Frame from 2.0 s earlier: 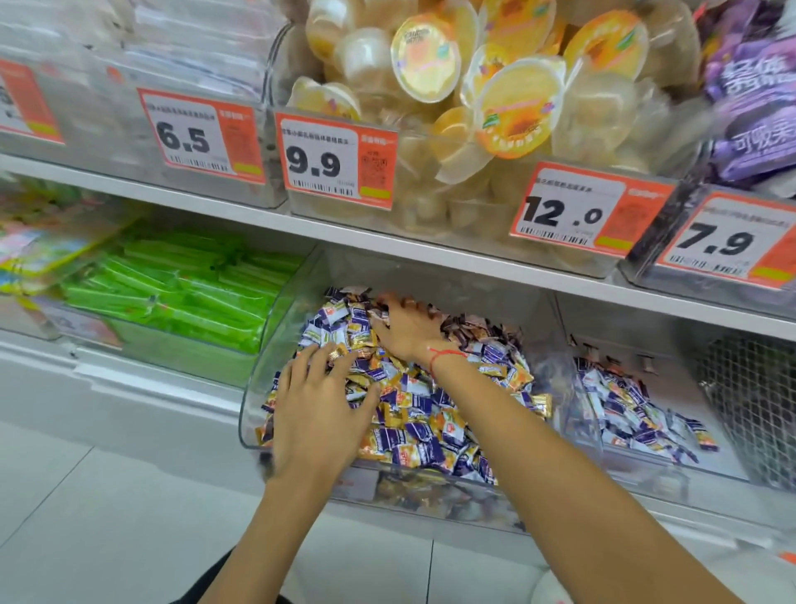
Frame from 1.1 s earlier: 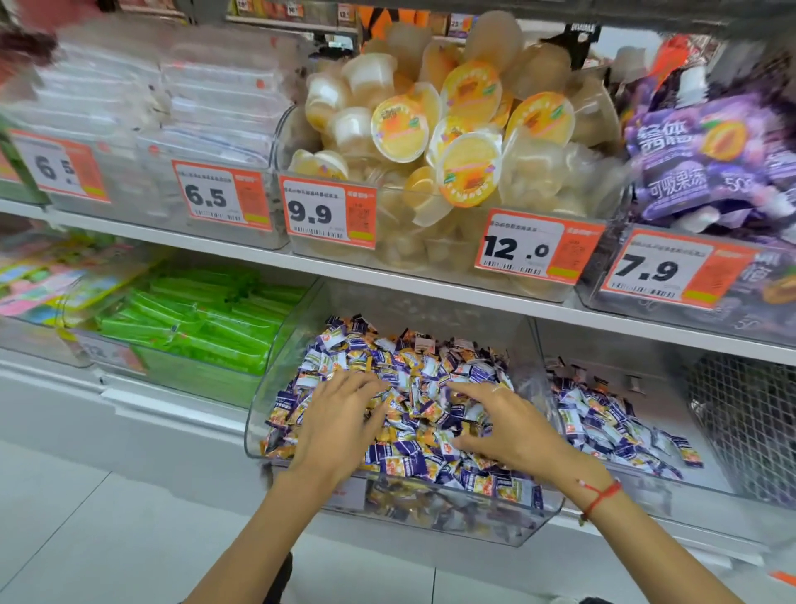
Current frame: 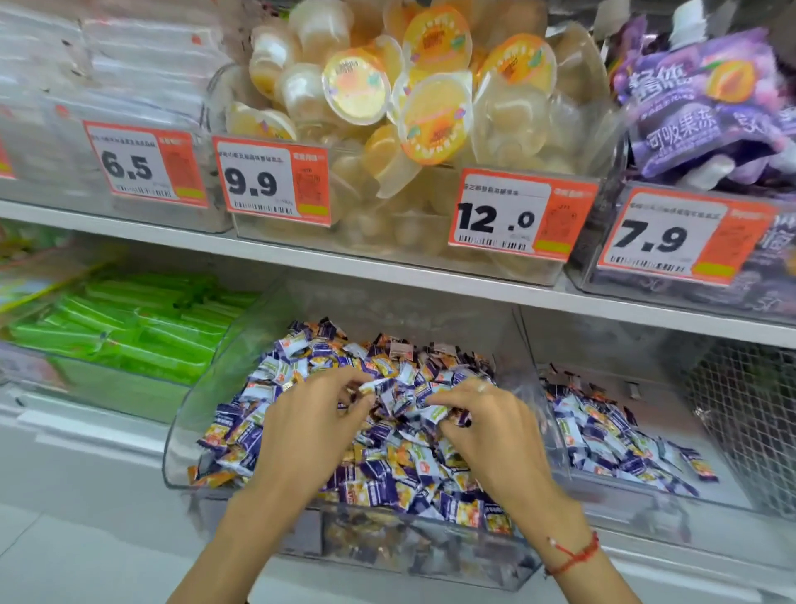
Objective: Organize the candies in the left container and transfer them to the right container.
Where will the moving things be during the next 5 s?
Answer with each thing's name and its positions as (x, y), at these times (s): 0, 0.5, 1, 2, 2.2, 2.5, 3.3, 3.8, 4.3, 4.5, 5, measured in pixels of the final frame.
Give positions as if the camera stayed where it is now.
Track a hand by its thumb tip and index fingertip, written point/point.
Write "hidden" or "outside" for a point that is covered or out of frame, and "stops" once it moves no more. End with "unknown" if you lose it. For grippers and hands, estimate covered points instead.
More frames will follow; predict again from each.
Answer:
purple and white wrapped candy: (434, 415) (477, 388) (574, 414) hidden hidden hidden hidden hidden hidden hidden hidden
purple and white wrapped candy: (377, 389) (398, 384) (482, 385) hidden hidden hidden hidden hidden hidden hidden hidden
purple and white wrapped candy: hidden hidden hidden hidden hidden (464, 404) (408, 423) (404, 419) hidden hidden hidden
purple and white wrapped candy: hidden hidden hidden hidden hidden hidden (352, 411) (354, 408) (373, 419) (394, 424) (558, 398)
left hand: (375, 386)/(373, 367) (406, 383)/(397, 364) (483, 395)/(480, 374) (360, 420)/(357, 391) (360, 420)/(357, 392) (388, 394)/(385, 357) (356, 424)/(354, 392) (359, 421)/(358, 386) (385, 417)/(380, 396) (390, 421)/(392, 408) (401, 442)/(403, 409)
right hand: (441, 416)/(419, 390) (453, 394)/(455, 370) (581, 443)/(576, 398) (428, 434)/(428, 390) (428, 433)/(423, 398) (457, 409)/(443, 373) (379, 426)/(379, 405) (404, 422)/(408, 393) (553, 398)/(568, 378) (583, 400)/(570, 368) (562, 400)/(554, 391)

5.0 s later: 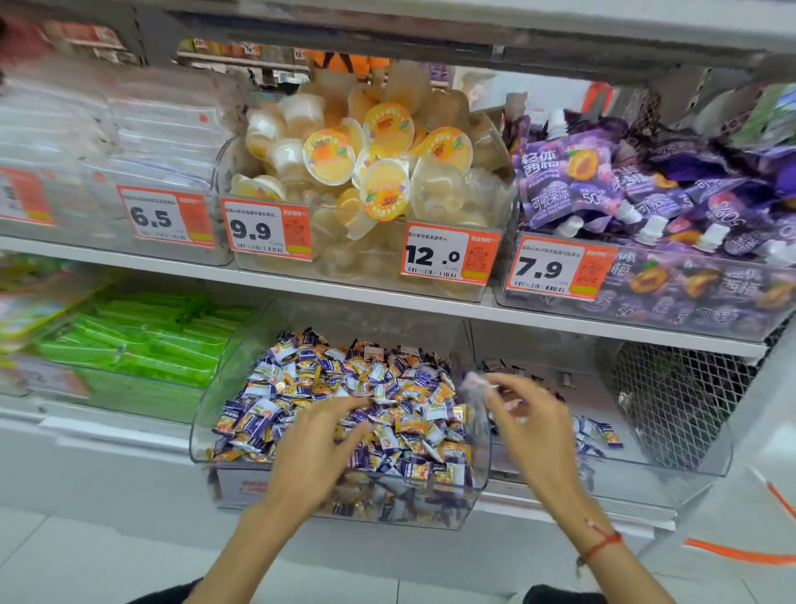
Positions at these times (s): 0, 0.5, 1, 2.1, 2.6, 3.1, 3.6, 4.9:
purple and white wrapped candy: hidden hidden hidden (320, 421) (342, 407) (481, 361) hidden hidden
left hand: (369, 422)/(371, 398) (342, 420)/(347, 400) (335, 392)/(356, 365) (329, 422)/(328, 404) (340, 407)/(338, 407) (346, 406)/(350, 393) (339, 420)/(345, 395) (321, 425)/(330, 410)
right hand: (478, 385)/(475, 379) (500, 393)/(492, 368) (401, 399)/(373, 370) (383, 439)/(383, 425) (356, 413)/(348, 385) (474, 370)/(482, 354) (500, 400)/(494, 361) (375, 374)/(378, 377)

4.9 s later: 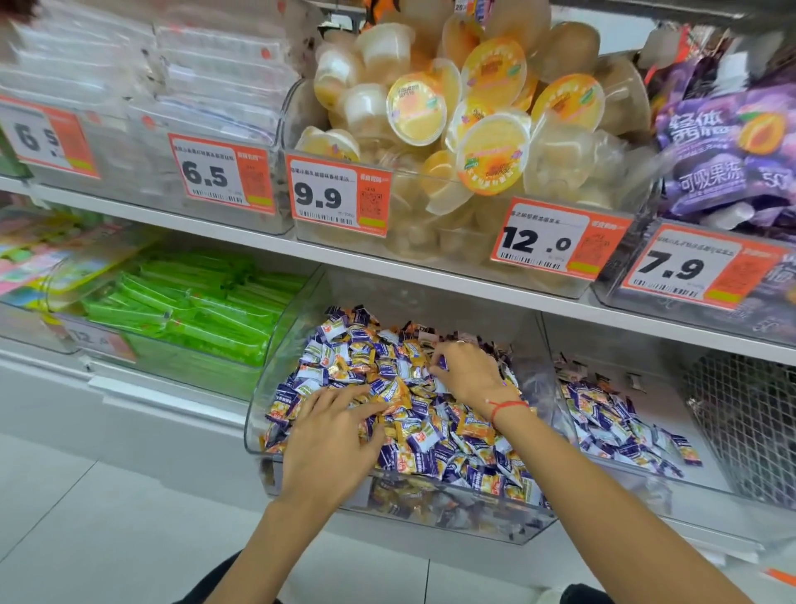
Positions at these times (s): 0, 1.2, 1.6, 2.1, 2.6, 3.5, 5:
purple and white wrapped candy: hidden hidden (420, 423) (477, 393) (628, 366) hidden hidden
left hand: (381, 421)/(387, 402) (422, 411)/(422, 413) (433, 424)/(430, 397) (488, 400)/(474, 383) (462, 416)/(464, 381) (450, 427)/(452, 399) (460, 399)/(466, 392)
right hand: (432, 363)/(434, 366) (460, 418)/(480, 412) (478, 426)/(465, 396) (483, 379)/(464, 381) (628, 366)/(622, 351) (479, 443)/(468, 405) (461, 416)/(463, 410)

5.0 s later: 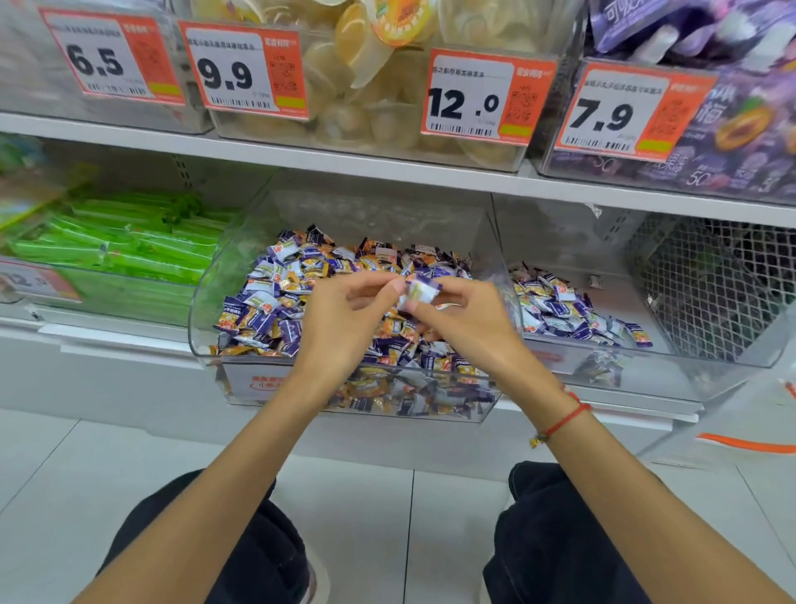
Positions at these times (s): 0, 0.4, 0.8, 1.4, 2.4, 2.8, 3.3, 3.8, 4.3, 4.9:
purple and orange wrapped candy: hidden hidden hidden (321, 331) (418, 306) (532, 254) hidden hidden hidden hidden
left hand: (399, 279)/(406, 274) (376, 322)/(376, 312) (370, 321)/(367, 317) (340, 337)/(342, 313) (430, 308)/(426, 277) (483, 294)/(478, 272) (351, 317)/(348, 315) (321, 321)/(315, 309) (325, 315)/(325, 300) (290, 320)/(300, 298)
right hand: (404, 299)/(404, 292) (515, 316)/(510, 314) (509, 266)/(487, 257) (366, 330)/(368, 312) (546, 287)/(534, 270) (539, 254)/(544, 259) (527, 271)/(516, 260) (382, 315)/(369, 291) (384, 360)/(370, 340) (384, 282)/(394, 266)

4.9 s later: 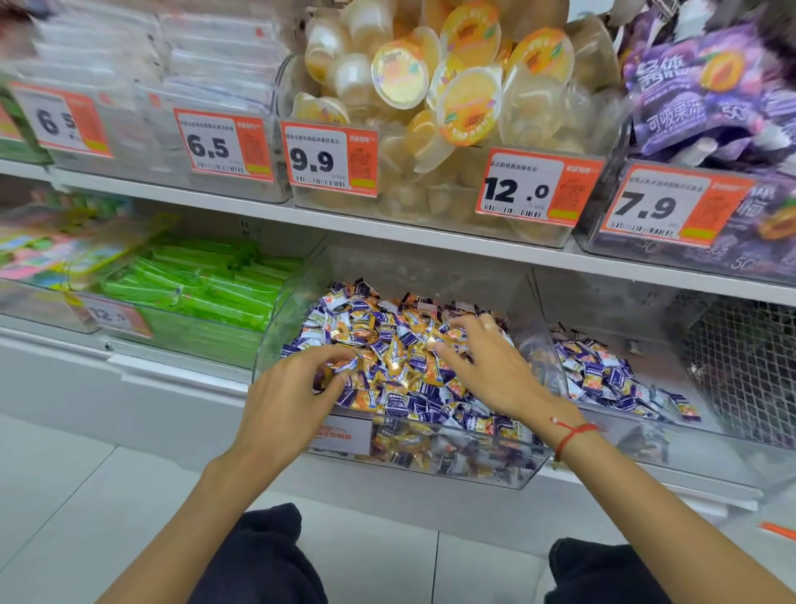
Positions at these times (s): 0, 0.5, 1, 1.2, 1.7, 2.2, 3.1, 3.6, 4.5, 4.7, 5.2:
purple and white wrapped candy: (342, 366) (373, 362) hidden hidden hidden hidden hidden hidden hidden hidden hidden
purple and white wrapped candy: (440, 340) (483, 357) hidden hidden hidden hidden hidden hidden hidden hidden hidden
purple and white wrapped candy: hidden hidden hidden hidden hidden hidden hidden (449, 369) (603, 336) (605, 362) hidden
left hand: (346, 371)/(356, 352) (378, 369)/(383, 347) (545, 341)/(552, 299) (403, 363)/(410, 325) (360, 368)/(359, 338) (356, 367)/(352, 349) (369, 342)/(372, 325) (407, 358)/(400, 339) (416, 390)/(414, 361) (411, 372)/(412, 346) (403, 388)/(393, 327)
right hand: (433, 341)/(442, 325) (458, 356)/(466, 347) (604, 381)/(598, 339) (588, 360)/(575, 331) (396, 347)/(402, 325) (376, 338)/(367, 311) (494, 335)/(476, 320) (450, 371)/(439, 339) (576, 348)/(596, 310) (577, 369)/(600, 330) (443, 354)/(440, 329)

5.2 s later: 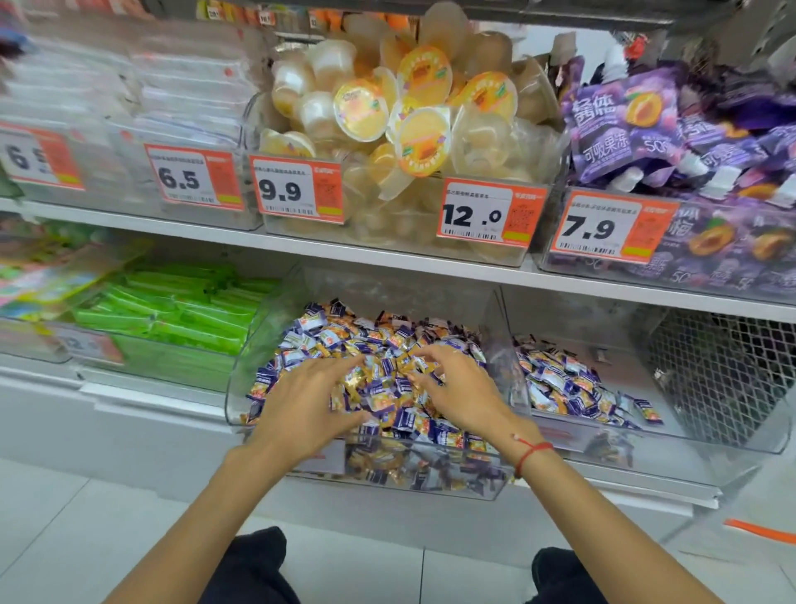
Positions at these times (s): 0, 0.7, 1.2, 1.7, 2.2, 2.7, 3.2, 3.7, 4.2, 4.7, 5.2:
purple and orange wrapped candy: hidden hidden (343, 383) (386, 378) (530, 337) hidden hidden hidden hidden hidden hidden
purple and white wrapped candy: hidden hidden (412, 388) (429, 359) hidden hidden hidden hidden hidden hidden hidden
left hand: (375, 407)/(365, 347) (344, 396)/(346, 373) (351, 386)/(344, 369) (386, 386)/(377, 367) (452, 376)/(450, 345) (420, 420)/(427, 398) (348, 399)/(342, 377) (348, 399)/(336, 377) stops
right hand: (414, 371)/(412, 347) (416, 366)/(406, 362) (405, 386)/(395, 371) (436, 357)/(418, 339) (524, 337)/(526, 332) (532, 360)/(531, 328) (437, 432)/(414, 398) (433, 416)/(409, 365) (421, 378)/(415, 379) (403, 406)/(376, 369) (435, 365)/(423, 349)

